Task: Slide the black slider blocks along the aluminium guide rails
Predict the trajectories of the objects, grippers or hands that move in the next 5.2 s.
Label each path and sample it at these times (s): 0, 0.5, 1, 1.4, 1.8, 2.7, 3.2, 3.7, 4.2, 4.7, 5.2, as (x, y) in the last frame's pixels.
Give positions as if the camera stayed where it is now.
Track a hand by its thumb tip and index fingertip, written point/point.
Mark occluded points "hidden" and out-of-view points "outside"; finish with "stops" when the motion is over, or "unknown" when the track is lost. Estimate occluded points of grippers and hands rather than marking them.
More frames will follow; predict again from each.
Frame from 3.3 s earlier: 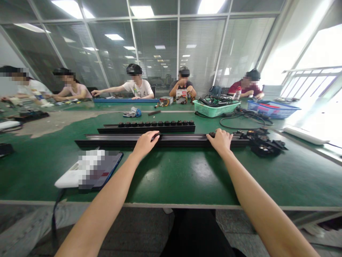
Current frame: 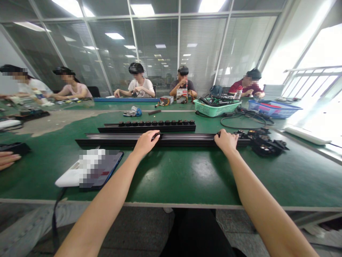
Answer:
black slider block: (220, 134) (221, 134) (222, 134) (223, 134) (225, 134) (227, 134) (229, 135) (232, 135) stops
right hand: (218, 136)/(221, 135) (220, 136)/(223, 135) (222, 136)/(225, 136) (223, 136)/(226, 135) (224, 136)/(227, 135) (224, 135)/(227, 135) (224, 135)/(229, 136) (227, 135)/(232, 136) (228, 135)/(231, 135) (229, 135)/(233, 133) (231, 135)/(233, 131)

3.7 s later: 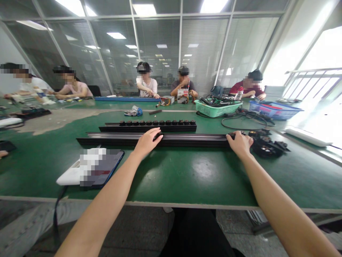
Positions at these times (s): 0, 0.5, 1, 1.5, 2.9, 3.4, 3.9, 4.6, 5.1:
black slider block: (233, 136) (234, 135) (234, 135) (236, 135) hidden (238, 136) (240, 136) stops

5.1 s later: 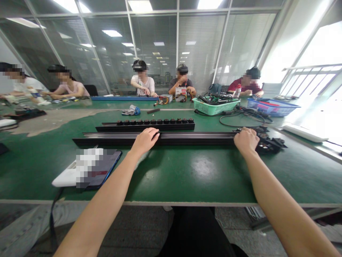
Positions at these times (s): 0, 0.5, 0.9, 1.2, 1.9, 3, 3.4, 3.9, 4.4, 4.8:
black slider block: (239, 132) (240, 132) (240, 132) (241, 132) (248, 132) hidden hidden hidden hidden hidden
right hand: (239, 134)/(238, 134) (238, 135)/(242, 136) (238, 134)/(246, 133) (237, 133)/(247, 132) (246, 134)/(248, 134) (168, 141)/(163, 134) (156, 144)/(153, 137) (156, 145)/(155, 137) (158, 143)/(158, 136) (159, 143)/(159, 136)

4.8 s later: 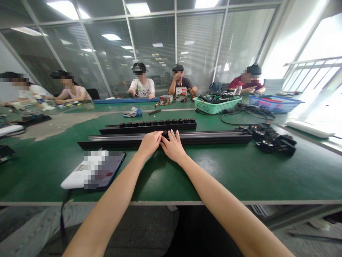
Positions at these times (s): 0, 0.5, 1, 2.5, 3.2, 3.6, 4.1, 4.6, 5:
black slider block: (166, 133) (166, 134) (167, 134) (169, 134) (171, 134) (172, 133) (173, 134) stops
right hand: (162, 143)/(161, 137) (163, 142)/(162, 137) (164, 141)/(162, 136) (167, 139)/(166, 136) (170, 136)/(167, 133) (170, 135)/(172, 130) (170, 134)/(172, 133) (172, 134)/(174, 133) (173, 134)/(174, 133)

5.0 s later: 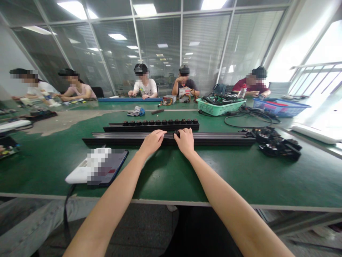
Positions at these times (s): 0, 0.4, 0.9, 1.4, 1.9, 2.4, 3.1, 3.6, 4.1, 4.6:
black slider block: (177, 133) (178, 133) (179, 134) (179, 133) (181, 133) (182, 133) (184, 133) (185, 133) stops
right hand: (175, 134)/(177, 133) (176, 134)/(178, 133) (177, 134)/(179, 133) (175, 134)/(178, 133) (177, 134)/(180, 132) (179, 135)/(182, 132) (181, 134)/(184, 132) (182, 134)/(185, 133) stops

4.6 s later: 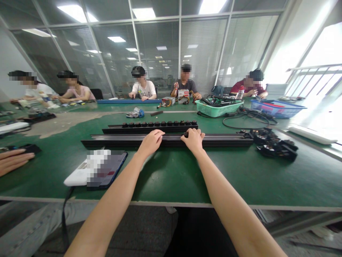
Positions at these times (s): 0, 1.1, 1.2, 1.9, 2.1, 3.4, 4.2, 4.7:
black slider block: (186, 134) (189, 134) (189, 134) (191, 134) (191, 134) (195, 134) (199, 134) (201, 134)
right hand: (184, 136)/(186, 135) (186, 136)/(189, 135) (186, 136)/(189, 135) (188, 136)/(192, 134) (189, 136)/(193, 134) (194, 136)/(198, 134) (197, 136)/(201, 134) (200, 136)/(204, 134)

